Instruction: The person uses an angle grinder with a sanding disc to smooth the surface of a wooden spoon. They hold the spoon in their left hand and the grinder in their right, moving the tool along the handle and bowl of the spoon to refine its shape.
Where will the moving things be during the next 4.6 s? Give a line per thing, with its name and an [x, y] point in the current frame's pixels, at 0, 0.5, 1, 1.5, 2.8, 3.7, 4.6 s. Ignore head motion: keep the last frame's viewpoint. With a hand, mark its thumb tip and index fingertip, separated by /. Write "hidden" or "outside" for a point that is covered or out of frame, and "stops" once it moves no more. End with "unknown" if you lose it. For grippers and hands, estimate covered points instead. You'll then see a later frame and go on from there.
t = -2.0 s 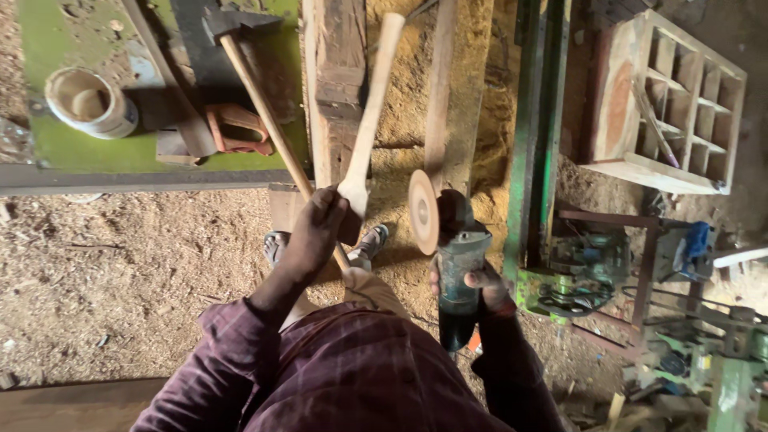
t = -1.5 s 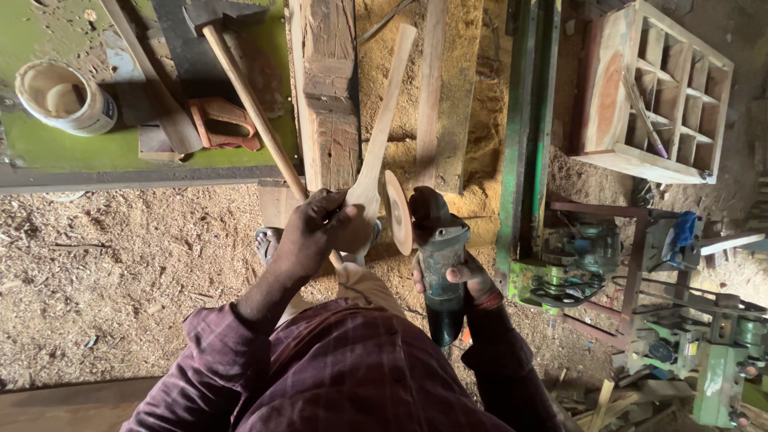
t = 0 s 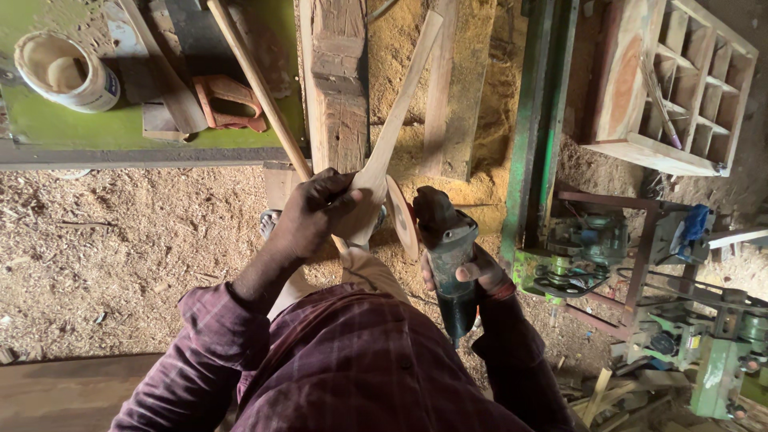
wooden spoon: [388, 138] [390, 138] [395, 138] [397, 140] [397, 145] [333, 96] [386, 141]
left hand: [357, 196]/[363, 187] [353, 199]/[361, 191] [355, 192]/[365, 186] [353, 193]/[363, 184] [353, 196]/[365, 188] [311, 178]/[329, 164] [354, 246]/[365, 204]

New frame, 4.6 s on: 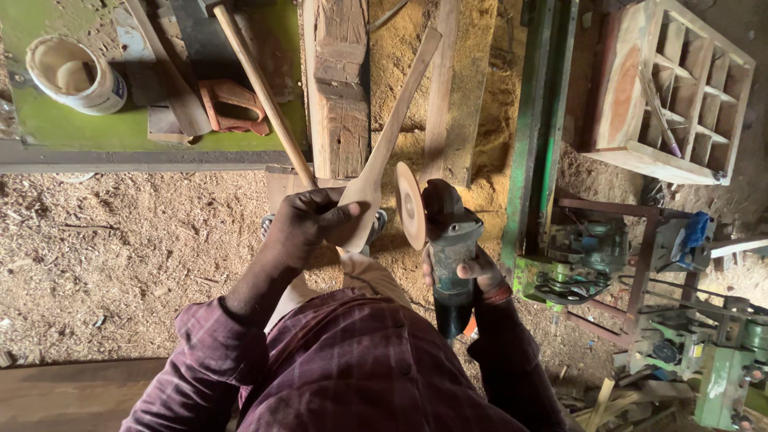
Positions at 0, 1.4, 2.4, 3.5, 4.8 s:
wooden spoon: [386, 144] [386, 140] [292, 106] [358, 106] [387, 132]
left hand: [355, 248]/[366, 207] [351, 201]/[358, 196] [333, 185]/[326, 168] [333, 186]/[344, 186] [354, 199]/[352, 200]

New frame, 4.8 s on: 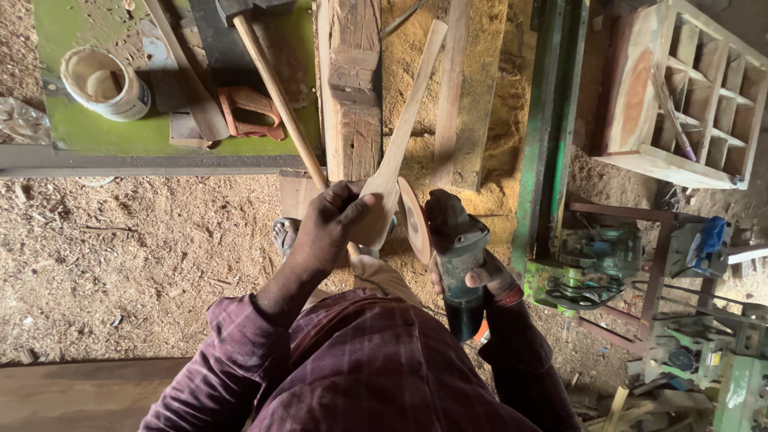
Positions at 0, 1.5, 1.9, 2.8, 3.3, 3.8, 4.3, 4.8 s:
wooden spoon: [400, 139] [399, 138] [398, 140] [340, 126] [353, 108] [390, 131] [398, 136] [396, 135]
angle grinder with sanding disc: [460, 259] [461, 256] [458, 260] [476, 259] [466, 257] [460, 256] [459, 255] [455, 261]
left hand: [368, 203]/[365, 205] [365, 202]/[367, 209] [364, 201]/[364, 210] [339, 195]/[341, 182] [333, 189]/[335, 176] [365, 204]/[369, 198] [368, 206]/[369, 208] [367, 205]/[369, 207]
right hand: [468, 281]/[436, 258] [469, 277]/[437, 248] [465, 283]/[435, 257] [482, 279]/[453, 257] [476, 276]/[445, 254] [467, 275]/[437, 252] [465, 275]/[435, 252] [464, 283]/[433, 260]

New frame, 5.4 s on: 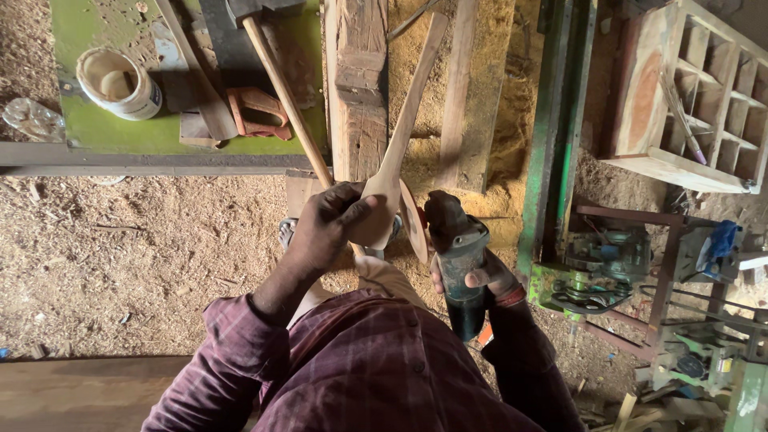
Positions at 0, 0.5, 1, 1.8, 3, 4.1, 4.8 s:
wooden spoon: [400, 136] [402, 138] [334, 113] [404, 123] [414, 131] [320, 89] [397, 114]
angle grinder with sanding disc: [461, 259] [463, 263] [479, 261] [466, 263] [457, 260] [470, 245] [463, 253]
left hand: [370, 202]/[374, 203] [367, 205]/[370, 203] [355, 197]/[360, 184] [361, 184]/[370, 183] [373, 192]/[380, 184] [333, 180]/[343, 157] [370, 196]/[373, 191]
right hand: [468, 281]/[437, 256] [468, 286]/[439, 262] [485, 277]/[455, 250] [472, 282]/[444, 249] [464, 282]/[433, 247] [475, 265]/[449, 239] [467, 275]/[438, 244]

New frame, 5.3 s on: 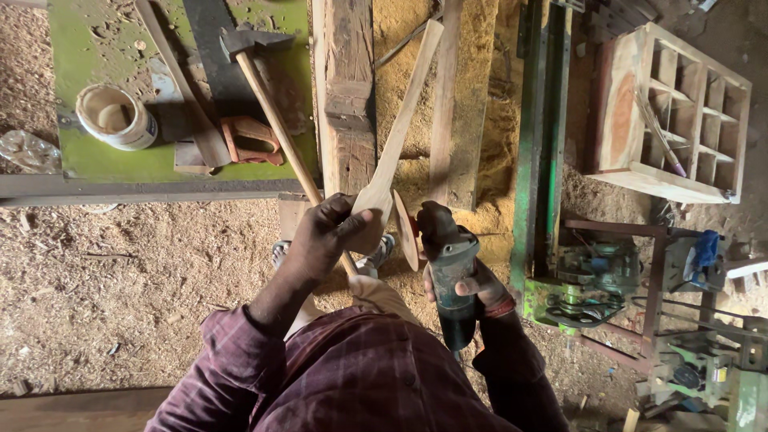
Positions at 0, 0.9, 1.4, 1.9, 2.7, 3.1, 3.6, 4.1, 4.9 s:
wooden spoon: [394, 142] [381, 127] [343, 120] [370, 132] [400, 144] [399, 145] [393, 140] [305, 111] [323, 147]
angle grinder with sanding disc: [451, 270] [457, 270] [464, 271] [461, 272] [447, 274] [448, 274] [450, 273] [472, 259] [495, 280]
left hand: [369, 216]/[367, 221] [365, 204]/[372, 200] [358, 202]/[368, 181] [353, 207]/[362, 197] [366, 217]/[361, 188] [367, 217]/[364, 188] [366, 213]/[362, 184] [337, 179]/[333, 170] [298, 151]/[293, 126]
right hand: [457, 290]/[425, 258] [464, 288]/[433, 260] [471, 288]/[444, 260] [468, 290]/[438, 263] [453, 294]/[421, 261] [454, 296]/[422, 264] [455, 292]/[421, 257] [476, 275]/[448, 239] [500, 295]/[471, 259]

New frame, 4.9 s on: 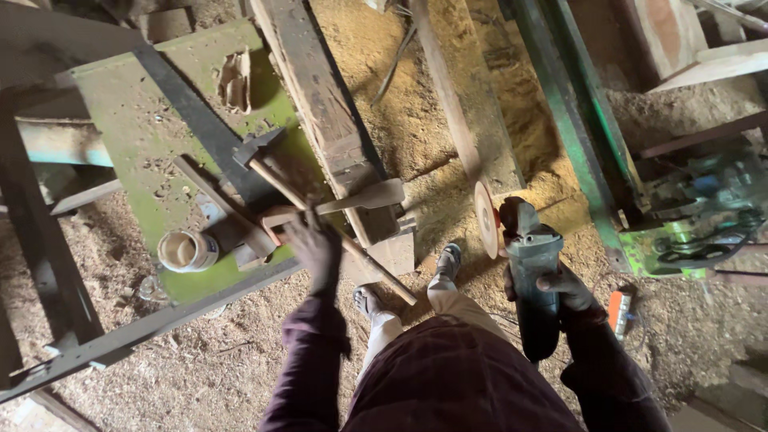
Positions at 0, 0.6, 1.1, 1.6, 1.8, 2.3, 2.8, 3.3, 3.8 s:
wooden spoon: [340, 204] [347, 205] [364, 182] [356, 189] [362, 215] [369, 228] [370, 229] [378, 236] [372, 237]
angle grinder with sanding disc: [534, 270] [535, 270] [519, 248] [512, 242] [515, 246] [520, 253] [517, 250] [523, 254] [526, 258]
left hand: [321, 216]/[309, 198] [320, 219]/[321, 216] [375, 232]/[385, 226] [359, 234]/[370, 235] [361, 254]/[370, 258] [365, 261]/[373, 265] [368, 266]/[376, 272] [373, 272]/[390, 275] [380, 271]/[388, 272]
right hand: [541, 285]/[506, 256] [538, 284]/[508, 251] [526, 259]/[493, 229] [518, 253]/[482, 221] [521, 255]/[489, 226] [526, 263]/[495, 233] [521, 257]/[490, 232] [527, 262]/[495, 237] [528, 265]/[500, 240]

